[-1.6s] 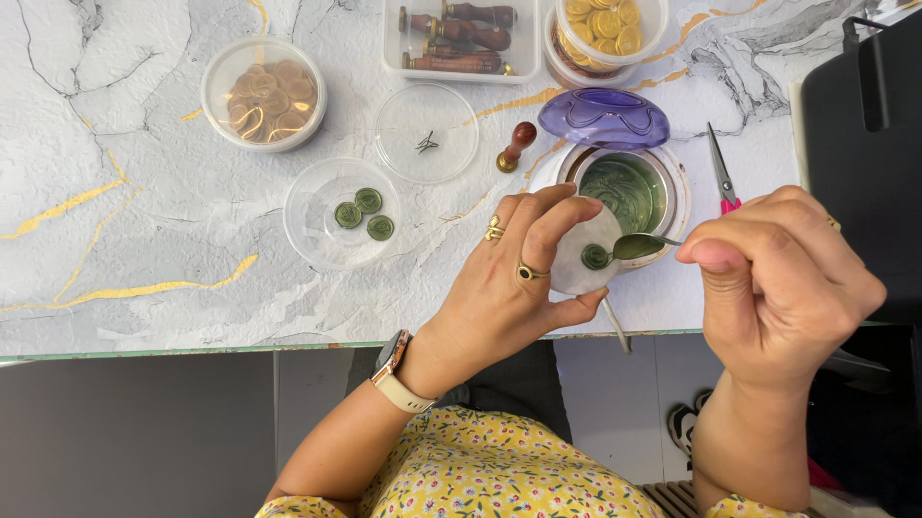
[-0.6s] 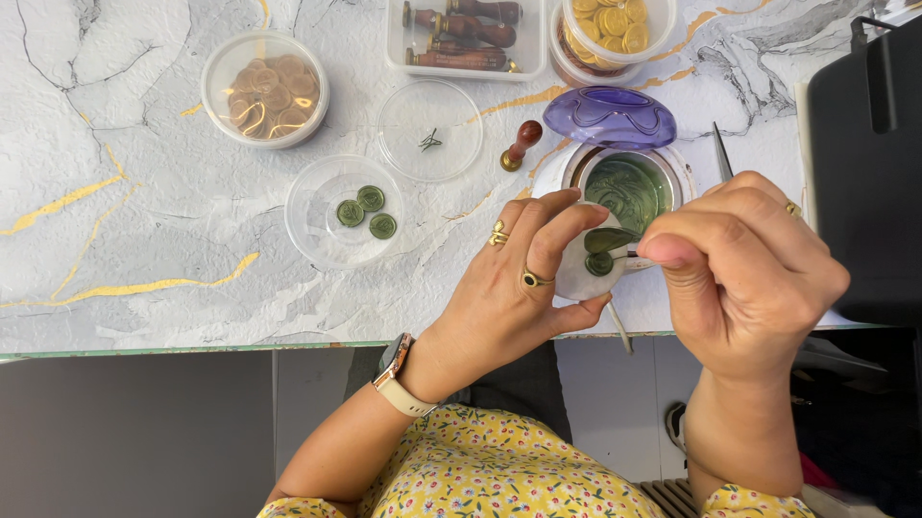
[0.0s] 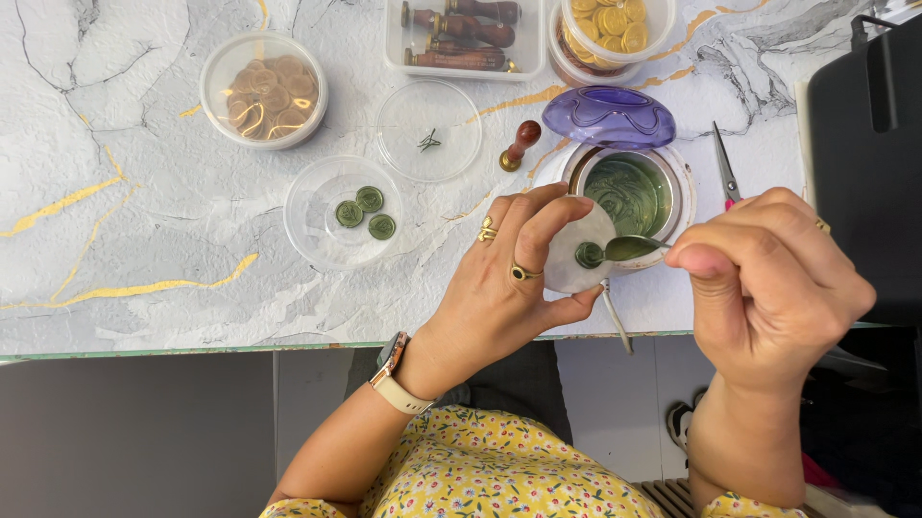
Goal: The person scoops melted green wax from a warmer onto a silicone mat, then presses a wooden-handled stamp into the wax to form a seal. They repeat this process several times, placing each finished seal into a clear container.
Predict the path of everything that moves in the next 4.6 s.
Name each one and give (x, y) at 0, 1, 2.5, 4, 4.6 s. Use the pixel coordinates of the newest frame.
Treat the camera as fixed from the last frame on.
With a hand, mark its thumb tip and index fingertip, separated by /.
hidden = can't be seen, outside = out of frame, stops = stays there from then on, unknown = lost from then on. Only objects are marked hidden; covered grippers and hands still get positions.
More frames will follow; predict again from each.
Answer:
small metal spoon: (655, 245) (692, 179) (649, 190) hidden hidden
round white mat: (578, 246) (570, 224) hidden (476, 220) (476, 220)
translucent purple lid: (609, 118) (609, 118) (609, 118) (630, 187) (628, 188)
green wax seal: (588, 255) (583, 234) hidden (487, 227) (487, 227)
left hand: (597, 285)/(578, 205) (597, 265)/(562, 193) (554, 259)/(520, 208) (608, 260)/(596, 167) (605, 260)/(592, 163)
right hand: (698, 249)/(677, 251) (752, 163)/(716, 181) (667, 187)/(660, 173) (579, 206)/(627, 141) (578, 227)/(619, 153)

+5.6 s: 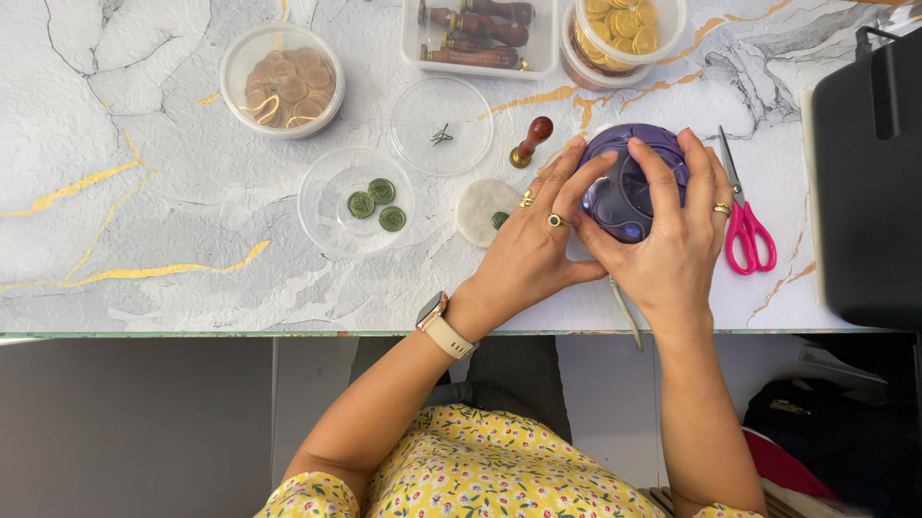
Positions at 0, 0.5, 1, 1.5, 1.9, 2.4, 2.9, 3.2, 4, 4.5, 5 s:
wooden-handled brass stamp: (530, 142) (530, 142) (529, 197) (517, 215) stops
left hand: (624, 262)/(608, 166) (528, 264)/(487, 174) (507, 250)/(480, 180) stops
right hand: (586, 202)/(640, 147) (525, 143)/(535, 88) (532, 194)/(525, 188) (518, 219)/(508, 208) (516, 220)/(506, 206) (512, 218)/(505, 205) (512, 217)/(504, 202) (512, 219)/(506, 204) stops

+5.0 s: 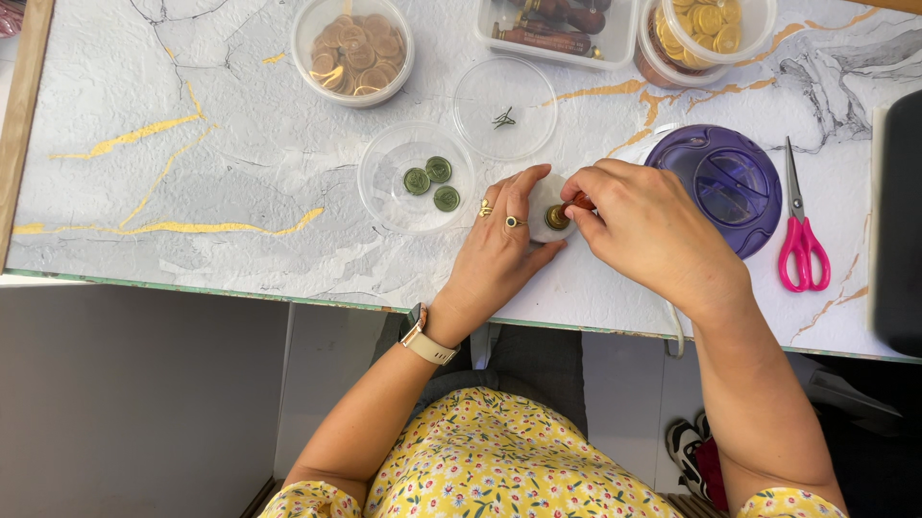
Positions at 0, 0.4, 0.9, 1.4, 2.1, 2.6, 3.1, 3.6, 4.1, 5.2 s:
wooden-handled brass stamp: (576, 207) (577, 208) (577, 208) (577, 208) (577, 207) (576, 207) (576, 208) (576, 208) (574, 208) (626, 203)
left hand: (561, 243)/(542, 172) (562, 241)/(541, 174) (561, 241)/(542, 173) (563, 242)/(543, 174) (562, 241)/(542, 173) (562, 241)/(542, 173) (559, 249)/(545, 169) (558, 251)/(545, 169) (558, 251)/(544, 169) (575, 264)/(541, 172)
right hand: (572, 211)/(569, 201) (573, 213)/(571, 205) (574, 212)/(572, 207) (574, 212)/(575, 207) (574, 213)/(573, 207) (572, 213)/(574, 205) (573, 210)/(571, 202) (577, 210)/(574, 205) (576, 212)/(573, 201) (610, 211)/(623, 201)

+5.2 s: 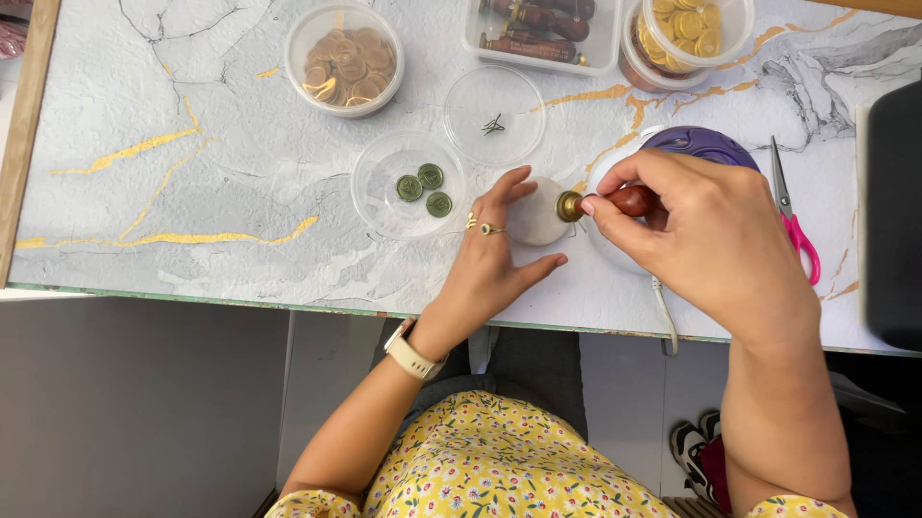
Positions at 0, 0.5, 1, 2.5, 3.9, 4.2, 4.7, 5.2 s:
wooden-handled brass stamp: (608, 203) (631, 225) (648, 227) (568, 211) (559, 220) (588, 241) (585, 246) (580, 235)
left hand: (565, 264)/(528, 176) (577, 263)/(520, 166) (560, 210)/(547, 159) (470, 178)/(518, 79) (545, 254)/(521, 159) (522, 257)/(511, 170) (545, 227)/(510, 146) (546, 184)/(525, 102)
right hand: (593, 211)/(606, 201) (613, 187)/(636, 210) (631, 186)/(658, 204) (551, 209)/(566, 206) (553, 227)/(583, 190) (578, 245)/(613, 228) (568, 250)/(593, 249) (569, 243)/(596, 233)

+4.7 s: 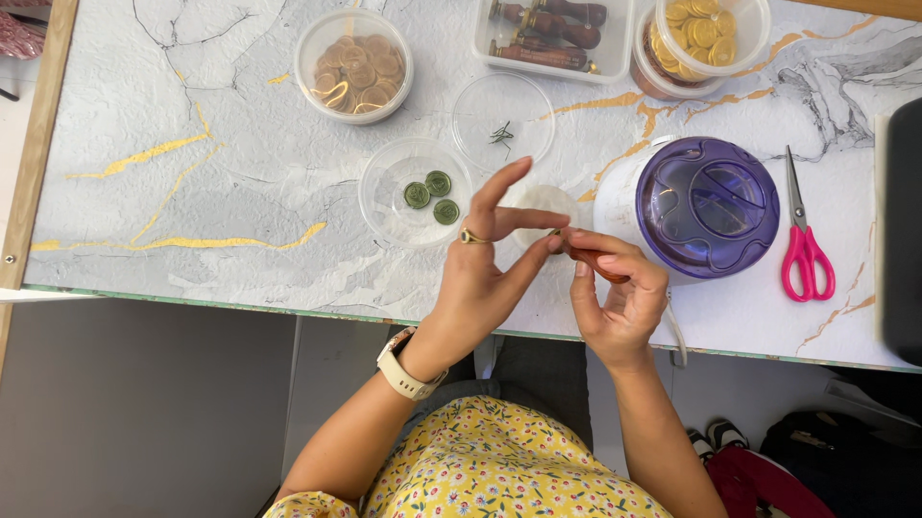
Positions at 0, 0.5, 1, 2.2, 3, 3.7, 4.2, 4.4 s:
left hand: (554, 238)/(519, 156) (555, 194)/(536, 112) (479, 148)/(528, 67) (547, 242)/(541, 186) (541, 238)/(539, 184) (546, 248)/(540, 185) stops
right hand: (577, 261)/(602, 261) (578, 253)/(606, 245) (578, 250)/(599, 233) (583, 265)/(612, 266) (585, 259)/(615, 260) (589, 255)/(619, 252) stops

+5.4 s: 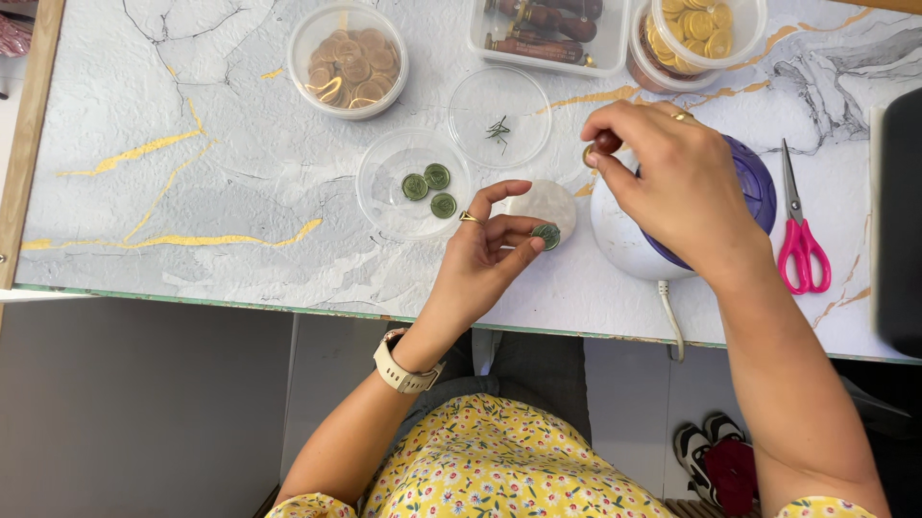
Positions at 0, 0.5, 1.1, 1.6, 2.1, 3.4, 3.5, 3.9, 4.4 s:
translucent purple lid: (713, 201) (713, 201) (713, 201) (713, 201) (692, 214) (703, 209) (736, 203) (783, 114) (746, 120)
green wax seal: (545, 236) (461, 196) (431, 203) (410, 209) stops
left hand: (539, 238)/(536, 199) (458, 199)/(437, 142) (401, 202)/(421, 172) (385, 192)/(416, 135) (570, 265)/(562, 188) (646, 282)/(653, 169) (652, 295)/(649, 167) (622, 297)/(614, 179) (560, 252)/(549, 176)
right hand: (602, 149)/(595, 133) (599, 145)/(588, 149) (621, 156)/(620, 117) (701, 187)/(730, 159) (636, 275)/(679, 180) (622, 260)/(685, 186) (663, 259)/(730, 175) (763, 132)/(798, 75) (741, 136)/(736, 91)

